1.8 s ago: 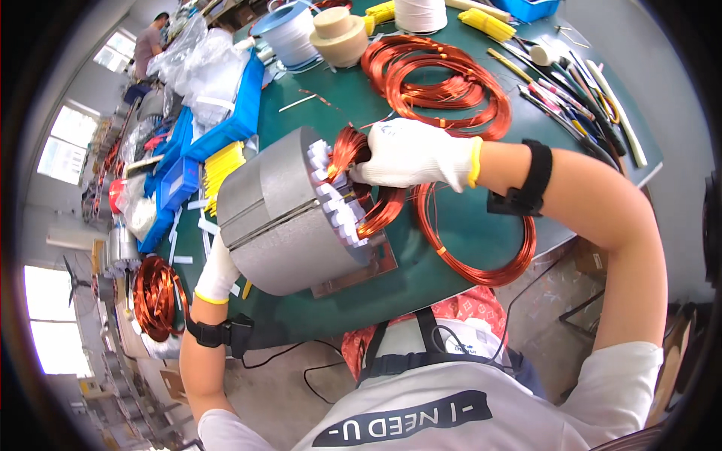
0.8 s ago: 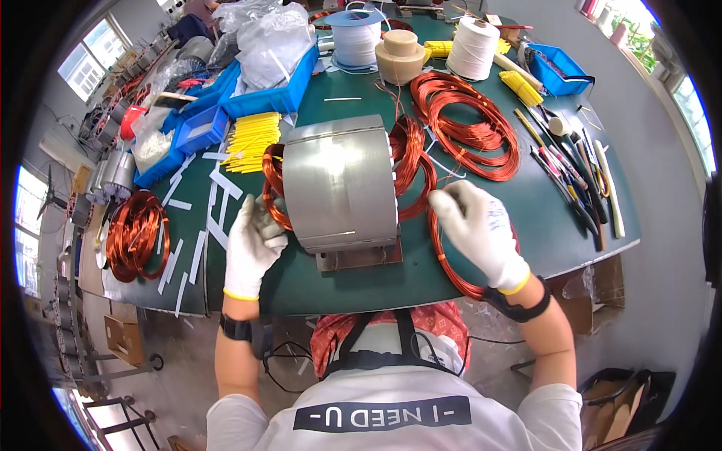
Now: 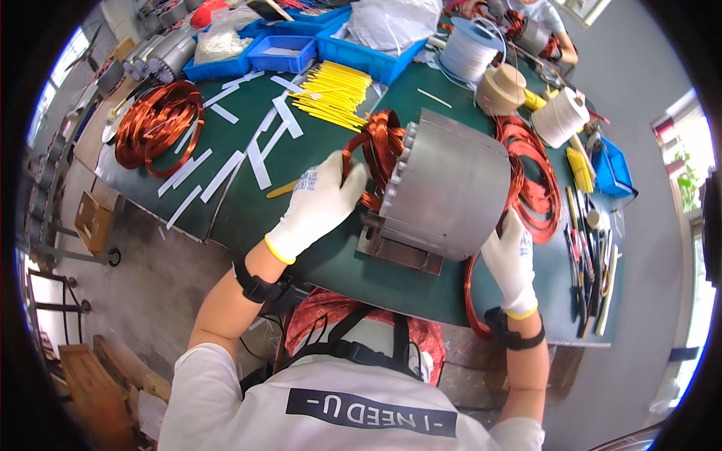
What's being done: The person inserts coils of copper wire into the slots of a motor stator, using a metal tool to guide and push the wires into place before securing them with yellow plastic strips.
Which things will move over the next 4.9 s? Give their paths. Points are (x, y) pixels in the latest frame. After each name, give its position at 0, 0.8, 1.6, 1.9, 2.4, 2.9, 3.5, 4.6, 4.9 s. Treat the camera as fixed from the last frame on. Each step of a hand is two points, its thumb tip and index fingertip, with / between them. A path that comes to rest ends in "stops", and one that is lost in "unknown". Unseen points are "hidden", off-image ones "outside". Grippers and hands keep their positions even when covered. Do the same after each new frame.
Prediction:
steel motor stator with copper windings: (447, 189) (412, 182) (428, 195) (433, 192) (432, 189) (427, 182) (405, 182) (419, 177) (421, 177)
left hand: (359, 183)/(354, 173) (350, 102)/(373, 121) (357, 120)/(374, 131) (367, 91)/(406, 130) (353, 104)/(384, 118) (375, 156)/(367, 124) (363, 153)/(353, 126) (378, 151)/(379, 145) (378, 164)/(373, 166)
right hand: (485, 219)/(491, 214) (497, 161)/(475, 161) (498, 176)/(475, 171) (504, 154)/(458, 157) (511, 160)/(473, 149) (472, 209)/(481, 123) (467, 220)/(473, 182) (460, 194)/(476, 165) (453, 203)/(479, 167)

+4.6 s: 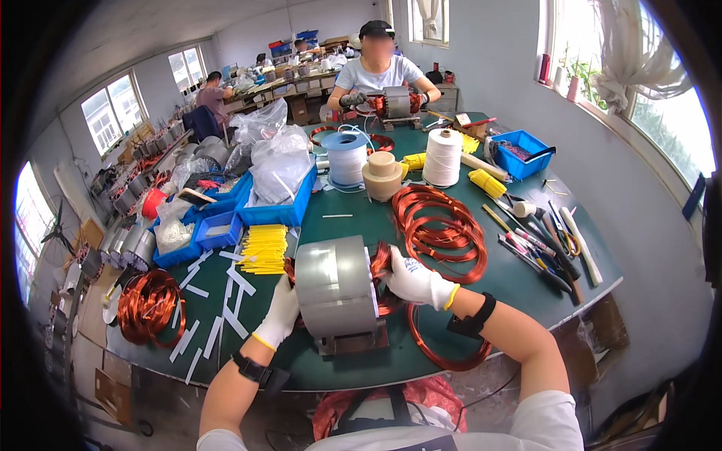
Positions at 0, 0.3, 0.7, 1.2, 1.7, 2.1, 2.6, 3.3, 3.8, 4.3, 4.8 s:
steel motor stator with copper windings: (335, 286) (333, 287) (350, 285) (331, 287) stops
flat metal blade tool: hidden hidden hidden hidden (525, 260) (528, 267) (555, 308) (403, 297) (368, 294) (363, 288) (422, 280)
left hand: (309, 280)/(311, 274) (310, 290)/(312, 292) (318, 293)/(322, 294) (282, 297)/(266, 274) (266, 309)/(262, 284) (265, 302)/(262, 281) (272, 299)/(267, 281) (303, 305)/(297, 289) (293, 297)/(290, 284) (277, 297)/(275, 286) (229, 294)/(228, 286)
right hand: (382, 278)/(386, 249) (378, 288)/(391, 248) (383, 282)/(378, 263) (411, 285)/(410, 253) (546, 278)/(542, 263) (547, 297)/(542, 276) (557, 322)/(552, 302) (446, 292)/(429, 281) (411, 294)/(399, 285) (399, 283)/(400, 290) (470, 270)/(481, 276)

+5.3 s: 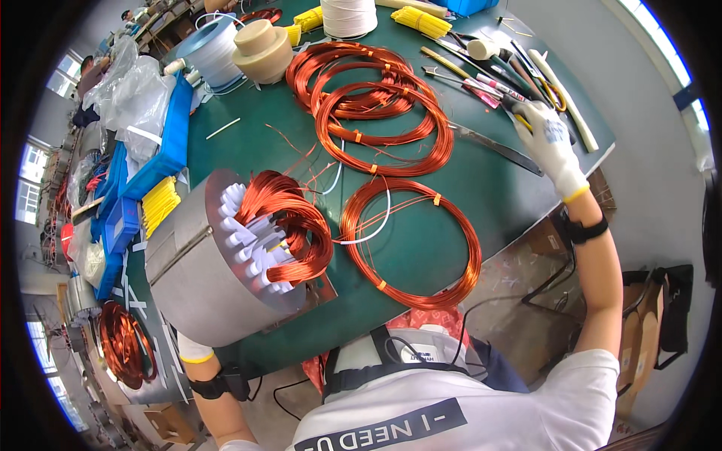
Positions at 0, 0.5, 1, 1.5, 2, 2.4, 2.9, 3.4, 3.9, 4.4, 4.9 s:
metal rod pressing tool with dark handle: (479, 92) (461, 119) (359, 222) (320, 218) (437, 148) (411, 160) (383, 174) (444, 145) (325, 209) (335, 205) (332, 208)
left hand: (201, 301)/(190, 275) (197, 303)/(189, 281) (196, 288)/(190, 268) (201, 267)/(196, 249) (233, 256)/(233, 235) (234, 256)/(234, 231) (220, 266)/(221, 246) (195, 286)/(196, 269) (197, 272)/(196, 256) (224, 273)/(220, 256) (224, 277)/(219, 261)
right hand: (517, 124)/(517, 111) (514, 143)/(483, 122) (393, 224)/(407, 210) (396, 195)/(334, 201) (462, 153)/(418, 128) (397, 182)/(385, 163) (408, 180)/(377, 156) (360, 212)/(302, 223) (405, 184)/(328, 198) (406, 184)/(350, 194) (389, 196)/(334, 199)

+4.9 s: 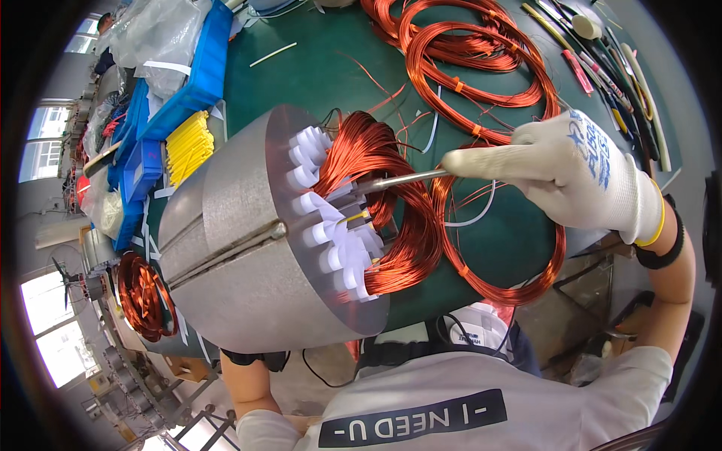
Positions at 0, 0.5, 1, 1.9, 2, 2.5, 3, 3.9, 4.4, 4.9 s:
metal rod pressing tool with dark handle: (433, 174) (450, 190) (447, 172) (472, 153) (474, 151) (486, 142) (484, 136) (501, 143) (510, 147) (517, 153)
thin yellow plastic strip: hidden hidden hidden hidden hidden hidden (161, 271) (219, 269) (242, 252) (261, 237)
left hand: (266, 234)/(260, 213) (259, 232)/(252, 209) (255, 226)/(250, 203) (279, 224)/(285, 201) (263, 227)/(271, 201) (191, 162)/(187, 161) (177, 279)/(159, 271) (215, 282)/(213, 271) (240, 265)/(235, 258) (261, 260)/(252, 255)
right hand: (503, 173)/(441, 164) (505, 206)/(457, 181) (469, 187)/(403, 178) (487, 162)/(478, 149) (480, 153)/(469, 144) (506, 159)/(475, 125) (500, 158)/(468, 120) (517, 174)/(481, 137) (527, 164)/(487, 129) (527, 175)/(497, 135)

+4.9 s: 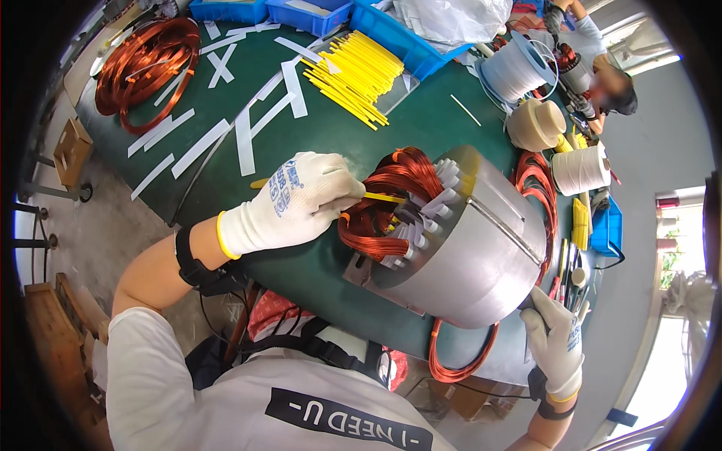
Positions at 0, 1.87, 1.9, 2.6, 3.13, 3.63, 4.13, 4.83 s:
thin yellow plastic strip: (378, 196) (398, 196) (397, 194) (401, 199) (400, 199) (405, 202) hidden hidden
flat amber pushing stick: (261, 183) (352, 182) (351, 180) (369, 188) (368, 190) (385, 195) (393, 199) (301, 161)
left hand: (343, 202)/(358, 196) (319, 194)/(336, 181) (318, 194)/(337, 181) (341, 196)/(364, 194) (330, 191)/(351, 186) (343, 182)/(371, 190) (342, 187)/(369, 190) (335, 224)/(331, 221)
right hand: (525, 312)/(526, 287) (506, 249)/(522, 198) (497, 231)/(510, 179) (491, 243)/(494, 182) (485, 252)/(493, 188) (489, 254)/(495, 190) (487, 244)/(494, 187) (522, 330)/(535, 315)

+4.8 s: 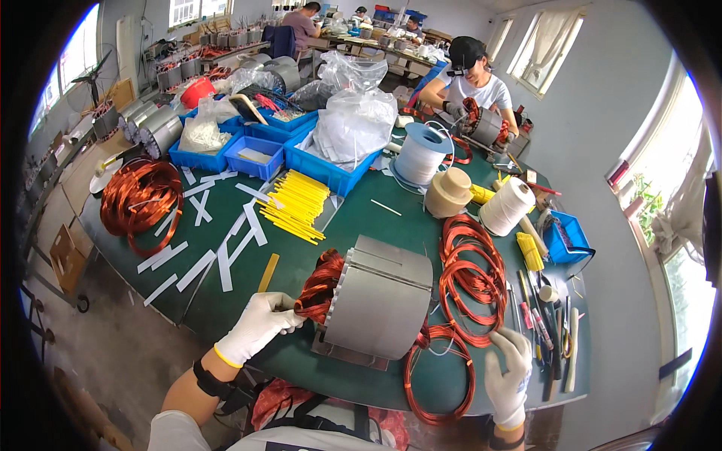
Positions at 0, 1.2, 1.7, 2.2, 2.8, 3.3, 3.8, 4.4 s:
left hand: (300, 317)/(298, 316) (286, 308)/(286, 303) (306, 309)/(305, 313) (280, 311)/(277, 300) (300, 327)/(293, 331) (306, 315)/(293, 314) (307, 323)/(292, 319) (304, 319)/(290, 323)
right hand: (489, 356)/(493, 339) (502, 375)/(506, 369) stops

